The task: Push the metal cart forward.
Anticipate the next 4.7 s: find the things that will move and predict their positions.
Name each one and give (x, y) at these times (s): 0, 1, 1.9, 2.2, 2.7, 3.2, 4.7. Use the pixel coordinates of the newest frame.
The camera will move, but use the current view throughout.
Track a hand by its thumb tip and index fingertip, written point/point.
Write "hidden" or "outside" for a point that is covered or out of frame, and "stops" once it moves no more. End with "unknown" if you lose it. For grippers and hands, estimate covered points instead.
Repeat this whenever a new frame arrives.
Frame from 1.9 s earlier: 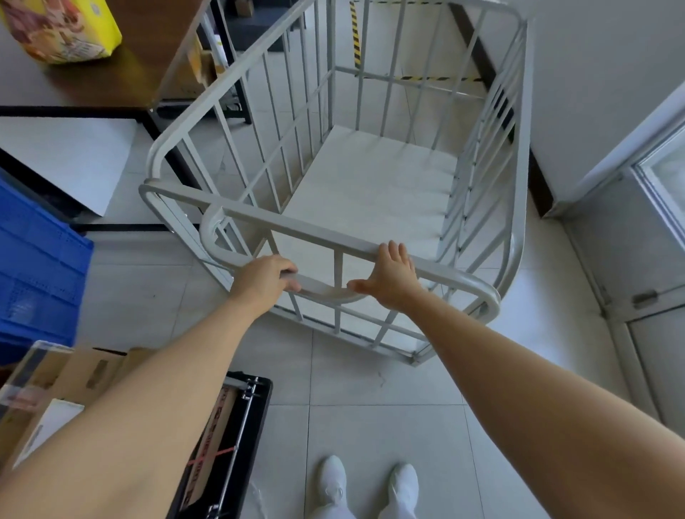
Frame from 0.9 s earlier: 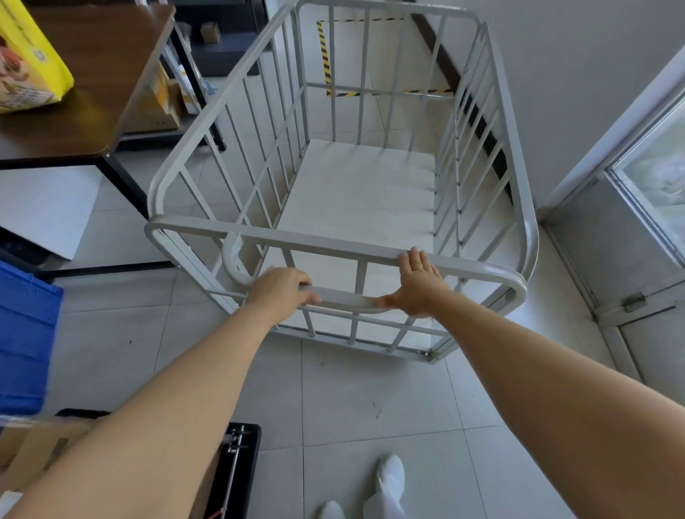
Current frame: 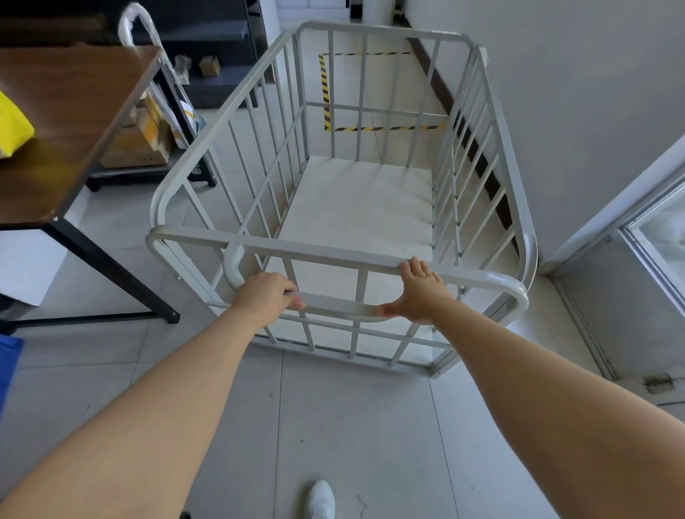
white metal cage cart: (353, 205) (364, 105) (395, 56) (405, 45) (407, 24) (418, 10) outside
left hand: (302, 298)/(299, 304) (318, 163)/(312, 162) (378, 107)/(368, 112) (387, 94)/(379, 98) (392, 69)/(383, 73) (403, 51)/(394, 56) (388, 3)/(386, 7)
right hand: (373, 309)/(405, 255) (366, 170)/(390, 142) (415, 114)/(430, 90) (424, 98)/(437, 77) (429, 69)/(446, 54) (436, 50)/(451, 36) (415, 4)/outside

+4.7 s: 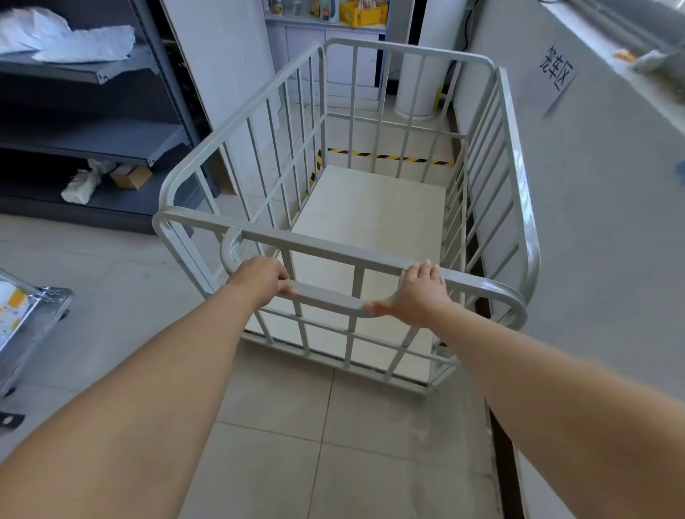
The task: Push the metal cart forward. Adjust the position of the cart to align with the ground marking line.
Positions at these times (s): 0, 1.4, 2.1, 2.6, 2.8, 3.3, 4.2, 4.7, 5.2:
white metal cage cart: (359, 217) (402, 143) (438, 178) (419, 174) (425, 168) (420, 138) (437, 110) (440, 108) (446, 113)
left hand: (292, 286)/(287, 290) (367, 193)/(355, 200) (398, 251)/(381, 254) (395, 256)/(374, 257) (402, 247)/(380, 249) (403, 201)/(382, 204) (392, 179)/(376, 172) (470, 157)/(456, 147) (465, 165)/(456, 168)
right hand: (363, 306)/(418, 260) (421, 206)/(449, 179) (465, 262)/(496, 221) (460, 265)/(484, 222) (465, 256)/(486, 214) (457, 209)/(476, 176) (498, 160)/(497, 159) (501, 151)/(500, 158) (543, 154)/(537, 157)

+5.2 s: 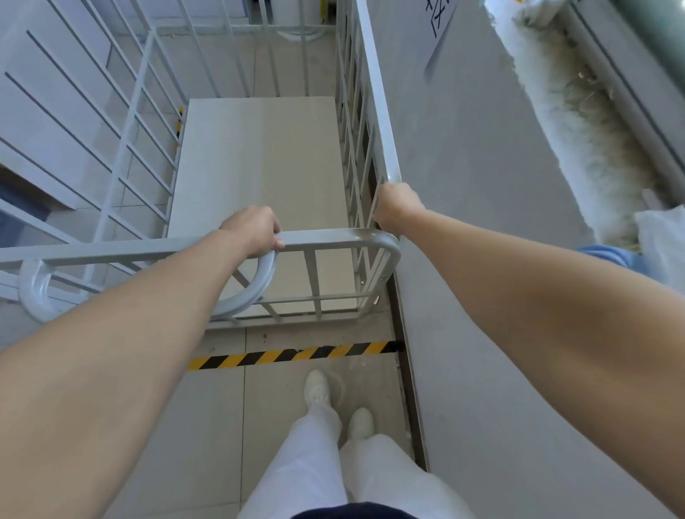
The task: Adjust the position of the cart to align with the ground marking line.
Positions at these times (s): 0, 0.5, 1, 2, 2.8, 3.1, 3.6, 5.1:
white metal cage cart: (225, 166) (225, 161) (226, 137) (250, 123) (259, 128) (258, 130) (260, 138) (243, 147)
left hand: (281, 242)/(273, 244) (270, 249)/(263, 248) (305, 249)/(297, 247) (349, 238)/(350, 243) (350, 240)/(349, 249) (352, 239)/(351, 249) (351, 241)/(351, 250) (344, 242)/(339, 248)
right hand: (392, 205)/(385, 210) (376, 216)/(377, 216) (382, 200)/(385, 180) (372, 184)/(381, 193) (371, 189)/(390, 196) (372, 191)/(389, 198) (376, 186)/(394, 197) (372, 186)/(387, 207)

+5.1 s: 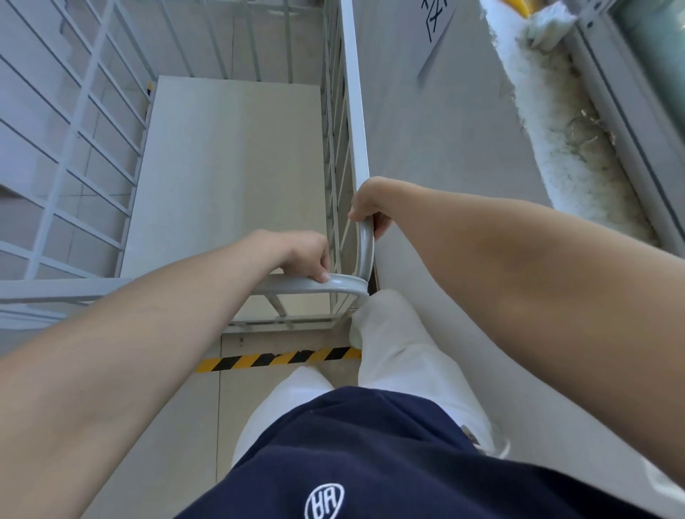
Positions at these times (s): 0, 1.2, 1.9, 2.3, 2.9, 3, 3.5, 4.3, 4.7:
white metal cage cart: (209, 171) (230, 164) (224, 170) (223, 189) (218, 181) (219, 179) (230, 166) (231, 186) (220, 187)
right hand: (355, 215)/(371, 237) (355, 215)/(369, 233) (347, 216)/(363, 235) (343, 221)/(361, 234) (342, 219)/(356, 227) (342, 218)/(356, 227) (347, 210)/(358, 221) (346, 214)/(354, 220) (346, 213)/(351, 224)

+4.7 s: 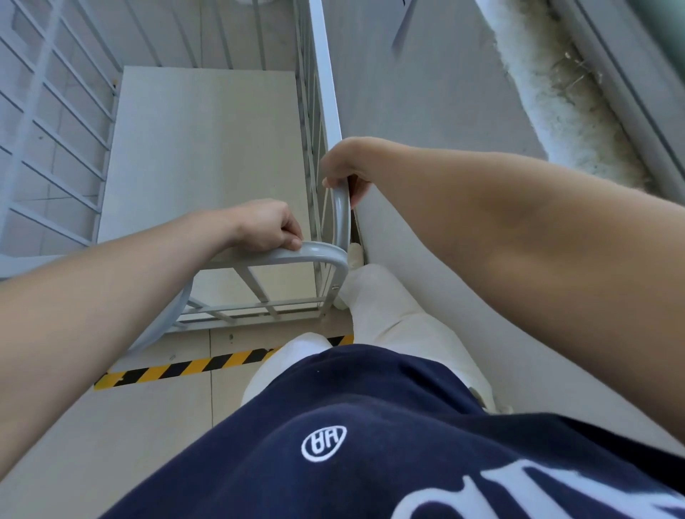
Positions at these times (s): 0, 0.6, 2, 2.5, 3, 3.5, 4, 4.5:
white metal cage cart: (187, 155) (194, 156) (214, 137) (205, 150) (208, 153) (207, 146) (197, 139) (199, 143)
left hand: (296, 243)/(299, 247) (295, 244)/(299, 247) (300, 243)/(303, 248) (299, 244)/(300, 249) (300, 243)/(302, 249) (299, 248)/(302, 252) (309, 240)/(311, 246) (315, 246)/(315, 251)
right hand: (328, 181)/(334, 194) (325, 183)/(339, 205) (332, 181)/(335, 185) (333, 184)/(337, 176) (338, 178)/(345, 205) (333, 185)/(341, 203) (335, 184)/(340, 195) (342, 187)/(345, 181)

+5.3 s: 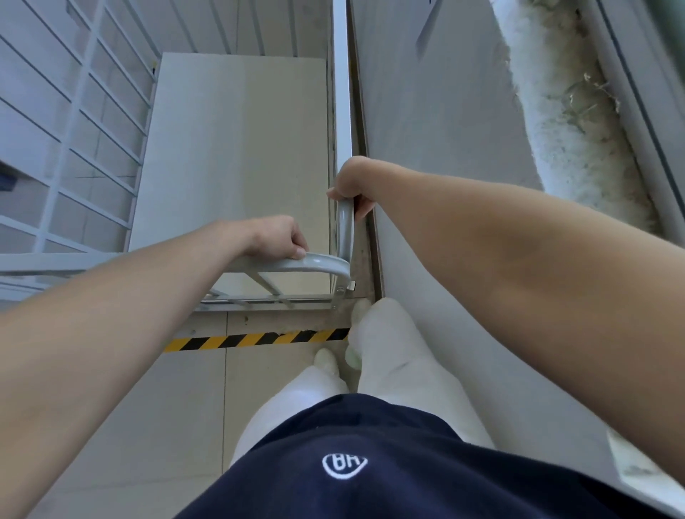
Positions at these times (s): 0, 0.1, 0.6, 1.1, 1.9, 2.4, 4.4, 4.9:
white metal cage cart: (209, 150) (206, 151) (210, 154) (206, 143) (210, 154) (216, 146) (226, 160) (228, 157)
left hand: (304, 250)/(307, 257) (303, 249)/(305, 257) (302, 245)/(294, 261) (310, 239)/(308, 258) (329, 241)/(294, 259) (329, 243)/(293, 259) (329, 235)/(305, 256) (332, 239)/(303, 261)
right hand: (330, 190)/(352, 212) (327, 192)/(351, 214) (332, 192)/(348, 198) (337, 189)/(351, 197) (341, 185)/(347, 205) (340, 188)/(355, 200) unknown

